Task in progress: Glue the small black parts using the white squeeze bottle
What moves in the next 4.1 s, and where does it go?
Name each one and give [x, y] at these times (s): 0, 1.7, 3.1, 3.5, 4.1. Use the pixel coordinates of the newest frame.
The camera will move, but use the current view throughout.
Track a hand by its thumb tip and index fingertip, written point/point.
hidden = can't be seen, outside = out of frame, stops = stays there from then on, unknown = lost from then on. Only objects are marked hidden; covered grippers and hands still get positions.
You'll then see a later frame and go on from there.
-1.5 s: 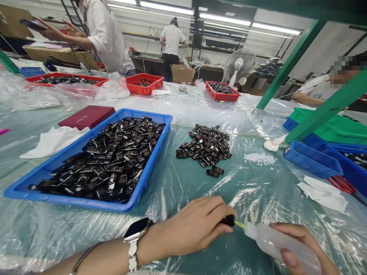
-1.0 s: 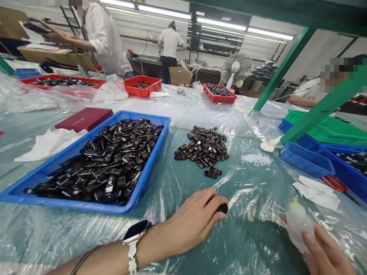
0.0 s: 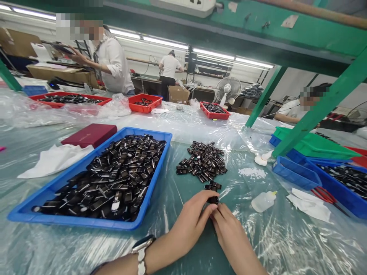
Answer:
small black part: hidden hidden hidden [182, 167] [196, 200]
left hand: [213, 202]/[221, 196] [159, 172]/[174, 158] [189, 190]/[191, 182] [180, 183]/[180, 177] [189, 200]/[193, 199]

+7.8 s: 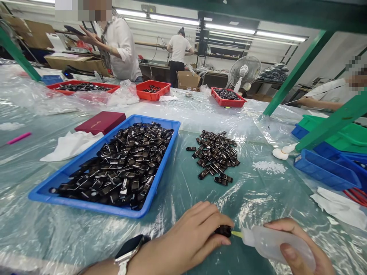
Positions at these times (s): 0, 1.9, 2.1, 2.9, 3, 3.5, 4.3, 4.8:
white squeeze bottle: hidden hidden hidden [286, 232] [287, 218] [283, 210] stops
small black part: [224, 231] [226, 228] [226, 229] [204, 194] [202, 192] [205, 198] [214, 210] [218, 219]
left hand: [230, 241]/[234, 230] [226, 234]/[238, 225] [227, 236]/[237, 224] [207, 201]/[213, 194] [203, 195]/[208, 189] [205, 201]/[212, 198] [211, 214]/[224, 212] [210, 218]/[223, 217]

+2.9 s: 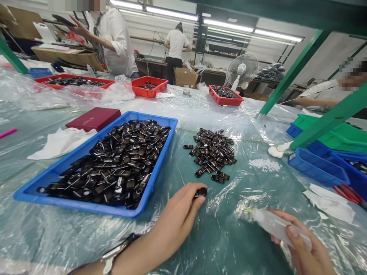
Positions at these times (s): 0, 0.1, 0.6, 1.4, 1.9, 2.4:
white squeeze bottle: [280, 228] [281, 214] [278, 206] stops
small black part: [201, 192] [199, 190] [202, 196] [211, 208] [215, 217] hidden
left hand: [204, 199]/[210, 192] [200, 193]/[205, 187] [202, 199]/[209, 196] [208, 212]/[221, 209] [206, 216]/[219, 215] [166, 165]/[176, 145]
right hand: [284, 223]/[272, 213] [281, 217]/[275, 206] [266, 220]/[268, 221] [221, 205]/[215, 209] [222, 216]/[211, 214] [290, 208]/[306, 202]

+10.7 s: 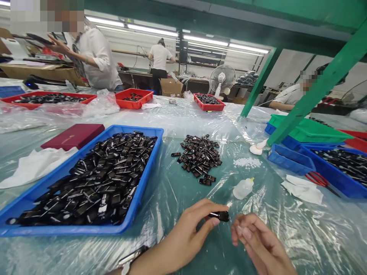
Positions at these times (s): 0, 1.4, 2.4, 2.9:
white squeeze bottle: [243, 189] [243, 189] [247, 198] [247, 196]
small black part: [205, 182] [205, 182] [190, 200] [204, 207]
left hand: [218, 219]/[232, 210] [158, 177]/[158, 159] [194, 201]/[198, 198] [207, 209]/[212, 211]

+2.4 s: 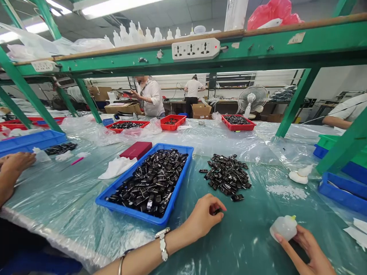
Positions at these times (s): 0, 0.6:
small black part: [217, 212] [230, 221]
left hand: [221, 215]/[225, 213] [233, 225]/[239, 230]

